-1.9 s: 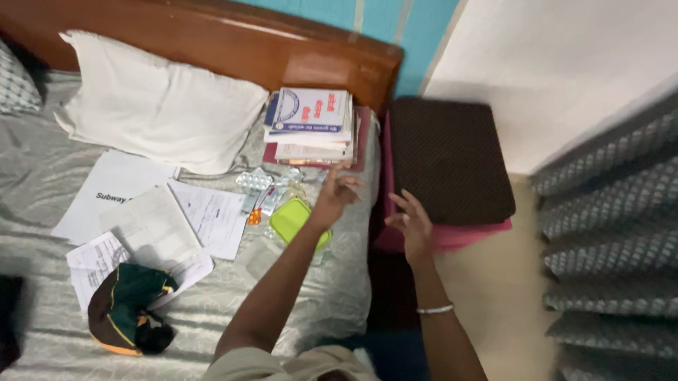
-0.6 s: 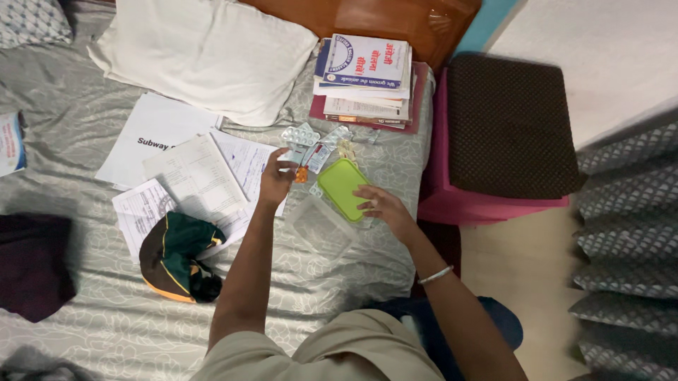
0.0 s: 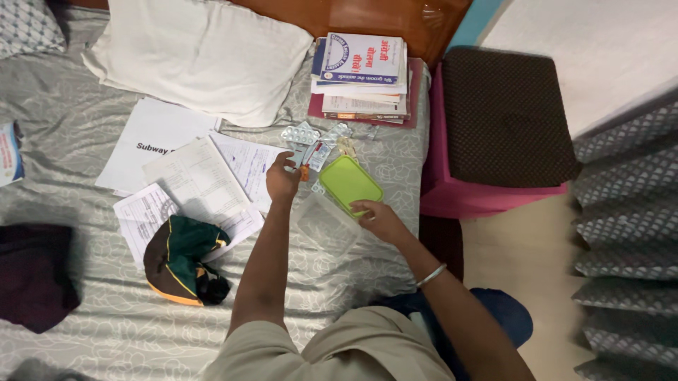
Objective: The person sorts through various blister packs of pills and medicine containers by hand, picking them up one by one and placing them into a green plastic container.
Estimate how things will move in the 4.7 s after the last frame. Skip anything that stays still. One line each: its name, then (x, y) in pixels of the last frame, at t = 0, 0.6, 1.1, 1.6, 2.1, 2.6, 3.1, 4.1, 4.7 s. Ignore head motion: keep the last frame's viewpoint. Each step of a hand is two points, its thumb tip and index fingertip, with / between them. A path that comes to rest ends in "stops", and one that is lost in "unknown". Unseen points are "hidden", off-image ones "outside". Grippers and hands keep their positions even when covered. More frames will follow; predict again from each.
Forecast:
clear plastic container: (327, 223) (329, 225) (329, 225) (347, 216) (357, 201) (372, 188) (375, 175) stops
dark green blister pack: (296, 158) (296, 158) (296, 160) (299, 163) (303, 163) (310, 164) (317, 166) (336, 155) (343, 149)
left hand: (298, 171)/(292, 154) (302, 173)/(288, 154) (304, 173)/(282, 154) (308, 177)/(272, 158) (308, 179)/(279, 164) (319, 178)/(292, 163) (330, 171)/(304, 154) (326, 162)/(329, 164) (332, 157)/(334, 158)
right hand: (361, 221)/(353, 205) (356, 229)/(352, 215) (357, 230)/(359, 226) (378, 225)/(380, 224) (384, 219)/(388, 220) (395, 209)/(398, 211) (399, 197)/(402, 189) (392, 202)/(396, 179) (379, 206)/(396, 173)

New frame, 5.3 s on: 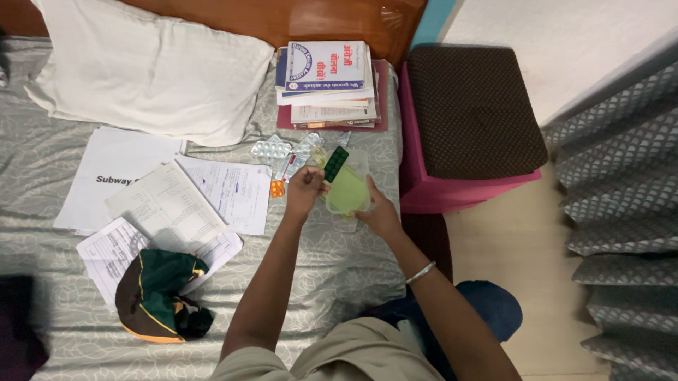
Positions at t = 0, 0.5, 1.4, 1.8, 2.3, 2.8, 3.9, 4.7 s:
dark green blister pack: (335, 164) (341, 166) (354, 171) stops
left hand: (322, 172)/(322, 175) (327, 175)/(329, 168) (345, 181)/(345, 176) (345, 184)/(347, 179) (346, 185)/(349, 179) (349, 186)/(351, 180) (355, 186)/(348, 179) (358, 187)/(345, 174)

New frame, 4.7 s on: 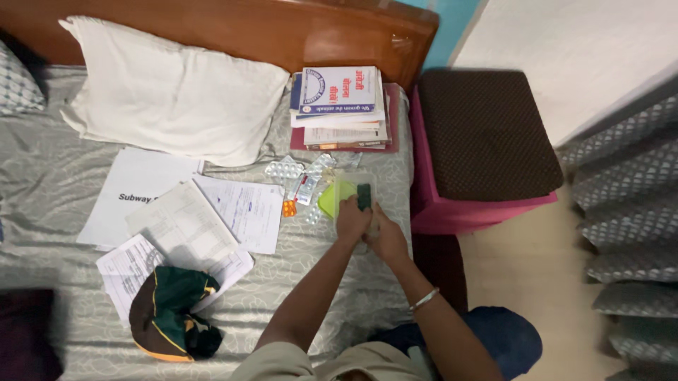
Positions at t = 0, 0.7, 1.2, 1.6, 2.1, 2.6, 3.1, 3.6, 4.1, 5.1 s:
left hand: (368, 208)/(355, 194) (369, 208)/(349, 195) (369, 205)/(356, 192) (369, 206)/(360, 193) (371, 198)/(368, 185) (360, 190)/(355, 172) (316, 184)/(308, 171) (310, 191)/(305, 178) (313, 199)/(302, 185) (312, 203)/(295, 185)

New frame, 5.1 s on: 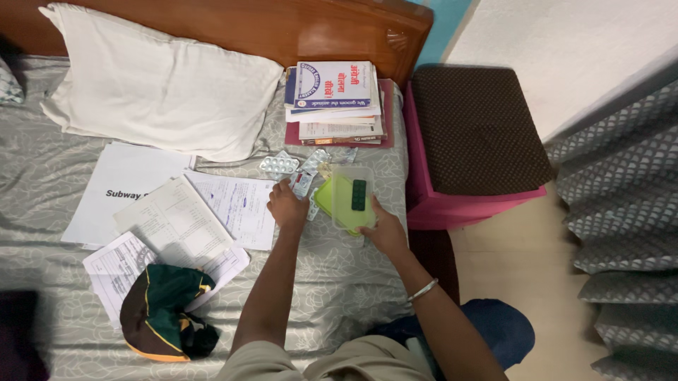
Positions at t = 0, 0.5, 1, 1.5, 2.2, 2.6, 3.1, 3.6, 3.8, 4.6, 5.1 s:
large silver blister pack with red label: (301, 184) (301, 184) (300, 181) (293, 179) (290, 173) (297, 174) (301, 171) (312, 164) (310, 165) (314, 171) (317, 175)
left hand: (304, 199)/(288, 181) (306, 200)/(287, 184) (303, 194)/(292, 188) (295, 190)/(290, 189) (280, 183)/(278, 180) (283, 183)/(282, 179) (287, 180)/(286, 175) (299, 176)/(298, 172) (300, 178)/(299, 170) (307, 184)/(302, 170) (308, 184)/(305, 172)

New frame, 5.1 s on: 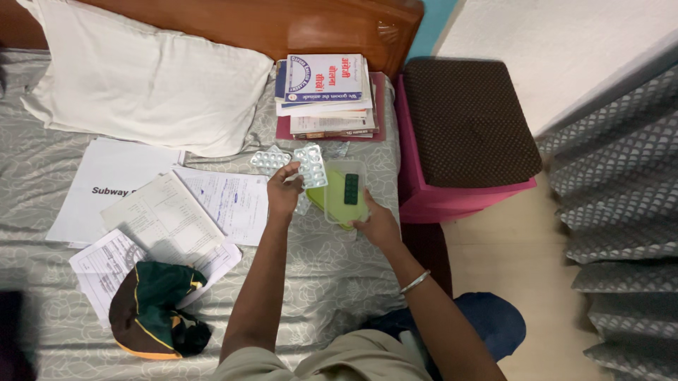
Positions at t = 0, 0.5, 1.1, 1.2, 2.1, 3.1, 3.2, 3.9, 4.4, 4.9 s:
large silver blister pack with red label: (310, 166) (313, 166) (319, 169) (322, 170) (346, 181) stops
left hand: (301, 177)/(299, 165) (304, 179)/(301, 164) (308, 182)/(306, 167) (311, 181)/(309, 166) (335, 188)/(337, 176) (353, 193)/(344, 183) (353, 193)/(344, 184) (357, 198)/(344, 187) (359, 199)/(342, 179) (359, 200)/(340, 177)

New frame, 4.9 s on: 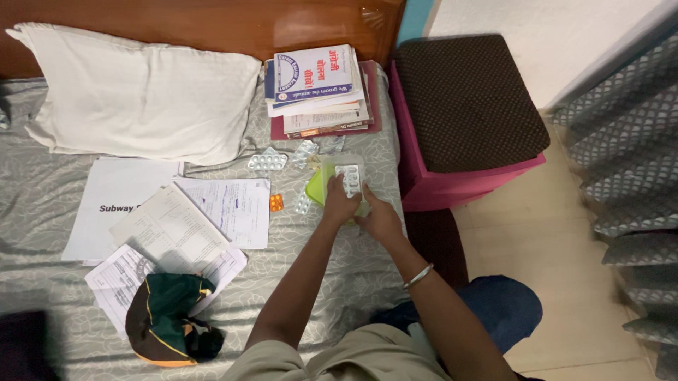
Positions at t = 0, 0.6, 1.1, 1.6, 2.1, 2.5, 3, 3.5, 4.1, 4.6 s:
small silver blister strip: (334, 144) (334, 144) (334, 144) (334, 144) (334, 144) (337, 143) (342, 143) (343, 144) (342, 140) (340, 130)
left hand: (360, 194)/(339, 173) (359, 194)/(337, 171) (358, 191)/(338, 169) (344, 168)/(333, 153) (342, 143)/(340, 136) (352, 146)/(347, 142) (352, 150)/(346, 151) (352, 150)/(342, 155) (351, 150)/(347, 149) (344, 145)/(347, 135)

